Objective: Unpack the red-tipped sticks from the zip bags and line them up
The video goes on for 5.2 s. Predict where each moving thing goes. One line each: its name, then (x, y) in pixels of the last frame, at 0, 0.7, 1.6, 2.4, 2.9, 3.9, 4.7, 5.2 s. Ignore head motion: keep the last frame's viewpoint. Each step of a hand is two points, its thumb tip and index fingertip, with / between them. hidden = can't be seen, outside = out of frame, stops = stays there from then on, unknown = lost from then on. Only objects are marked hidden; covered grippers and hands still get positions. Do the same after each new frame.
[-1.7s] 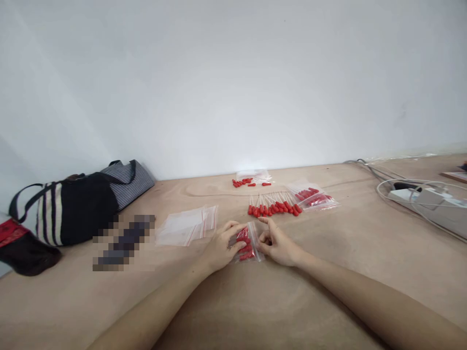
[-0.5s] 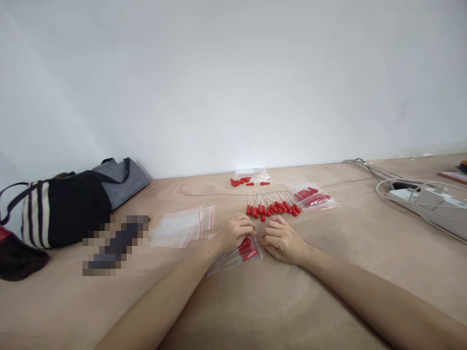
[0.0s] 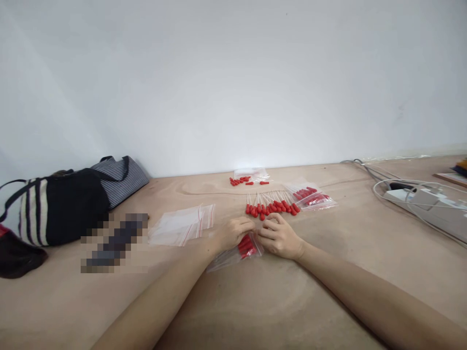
clear zip bag: (238, 251) (239, 249) (241, 248) (245, 242) (242, 243) (243, 243) (246, 241) (245, 240)
bunch of red-tipped sticks: hidden hidden hidden hidden (245, 246) (248, 244) (262, 234) (275, 228)
left hand: (249, 229)/(254, 236) (251, 230)/(252, 239) (248, 226)/(253, 234) (242, 256)/(242, 224) (241, 255)/(244, 229) (242, 255)/(244, 228) (238, 253)/(243, 230) unknown
right hand: (258, 237)/(261, 242) (259, 235)/(260, 240) (260, 234)/(265, 241) (258, 243)/(250, 229) (254, 257)/(249, 240) (255, 255)/(257, 242) (268, 242)/(266, 229) (278, 234)/(277, 228)

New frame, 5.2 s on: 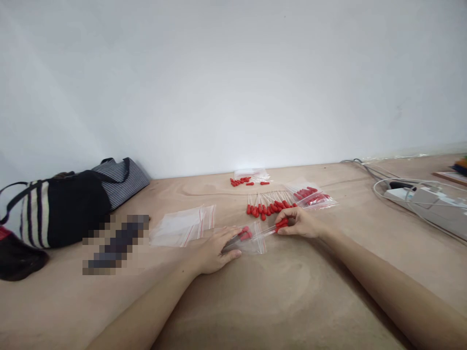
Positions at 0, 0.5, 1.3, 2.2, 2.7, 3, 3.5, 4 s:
bunch of red-tipped sticks: (276, 227) (293, 209) (272, 205) hidden hidden hidden hidden hidden
single red-tipped stick: hidden (277, 233) (277, 233) (290, 197) (258, 202) hidden hidden hidden
small bunch of red-tipped sticks: (242, 236) (242, 236) (242, 236) (242, 236) (242, 236) (242, 236) (242, 236) (252, 243)
right hand: (279, 234)/(278, 228) (295, 214)/(294, 209) (265, 203)/(267, 206) (293, 200)/(294, 202) (254, 203)/(257, 206) (264, 218)/(265, 223) (257, 249)/(250, 235) (257, 252)/(256, 241)

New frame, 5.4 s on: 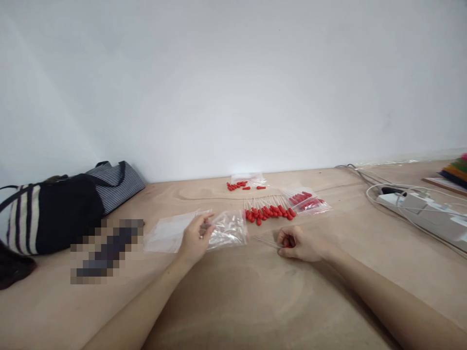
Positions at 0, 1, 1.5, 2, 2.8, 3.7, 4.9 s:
clear zip bag: (223, 229) (189, 224) (180, 227) (180, 227) (180, 227) (180, 227) hidden
clear zip bag: (302, 198) (302, 198) (302, 198) (302, 198) (301, 200) (240, 255) (236, 257)
small bunch of red-tipped sticks: (281, 244) (260, 203) (261, 203) hidden hidden hidden hidden
left hand: (213, 225)/(214, 215) (208, 232)/(206, 216) (256, 225)/(255, 207) (251, 216)/(254, 210) (257, 226)/(251, 206) (249, 270)/(249, 234) (252, 242)/(252, 248)
right hand: (283, 254)/(283, 248) (260, 208)/(264, 212) (261, 200)/(264, 203) (304, 204)/(303, 205) (311, 195)/(311, 199) (254, 233)/(256, 238) (256, 251)/(258, 258)

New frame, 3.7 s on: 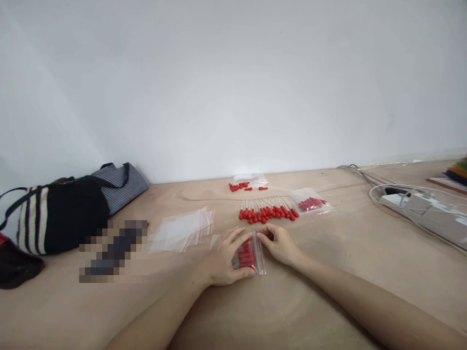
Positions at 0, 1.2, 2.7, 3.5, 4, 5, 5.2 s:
left hand: (253, 270)/(252, 234) (255, 242)/(255, 248) (255, 245)/(252, 253) (242, 267)/(247, 233) (244, 266)/(248, 235) (244, 261)/(247, 235) (244, 261)/(246, 235)
right hand: (257, 233)/(259, 238) (259, 251)/(261, 258) (256, 250)/(258, 259) (262, 251)/(257, 247) (254, 247)/(263, 255) (255, 263)/(253, 250) (254, 264)/(257, 251)

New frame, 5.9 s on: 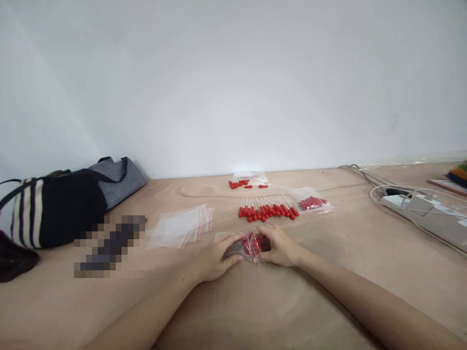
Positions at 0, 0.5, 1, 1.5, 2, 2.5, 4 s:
clear zip bag: (243, 248) (243, 245) (238, 241) (236, 240) (236, 239) (243, 248) (242, 247)
bunch of red-tipped sticks: (252, 246) (263, 237) (280, 219) (262, 206) (261, 209) hidden hidden
small bunch of red-tipped sticks: hidden (237, 237) (237, 237) (237, 237) (237, 237) (246, 243) (292, 202)
left hand: (241, 258)/(248, 237) (237, 254)/(244, 237) (232, 251)/(240, 235) (230, 250)/(237, 234) (230, 250)/(237, 234) (236, 252)/(243, 235) (237, 258)/(245, 243)
right hand: (256, 259)/(255, 245) (266, 245)/(267, 234) (286, 217)/(285, 213) (260, 205)/(255, 203) (255, 215)/(256, 213) (255, 249)/(251, 246) (298, 204)/(299, 202)

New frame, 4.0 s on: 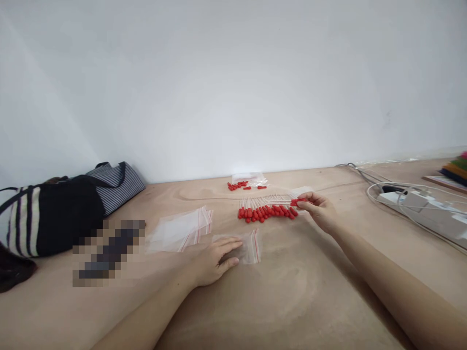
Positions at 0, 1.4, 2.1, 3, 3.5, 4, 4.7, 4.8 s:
clear zip bag: (242, 249) (185, 229) (185, 228) (188, 223) stops
clear zip bag of red-tipped sticks: (310, 200) (310, 200) (310, 200) (306, 200) (306, 199) (307, 211) (247, 257) (245, 255)
small bunch of red-tipped sticks: (290, 202) (282, 208) (279, 208) hidden hidden hidden hidden hidden
left hand: (237, 260)/(245, 245) (188, 229)/(187, 221) (189, 234)/(187, 220) (195, 233)/(195, 216) (204, 232)/(200, 216) (214, 234)/(216, 216) (238, 265)/(242, 243) (235, 259)/(239, 240)
right hand: (297, 204)/(298, 202) (283, 211)/(278, 206) (282, 213)/(276, 209) (306, 207)/(302, 209) (311, 202)/(316, 197) (309, 194)/(309, 183) (268, 231)/(272, 234) (270, 236)/(277, 242)

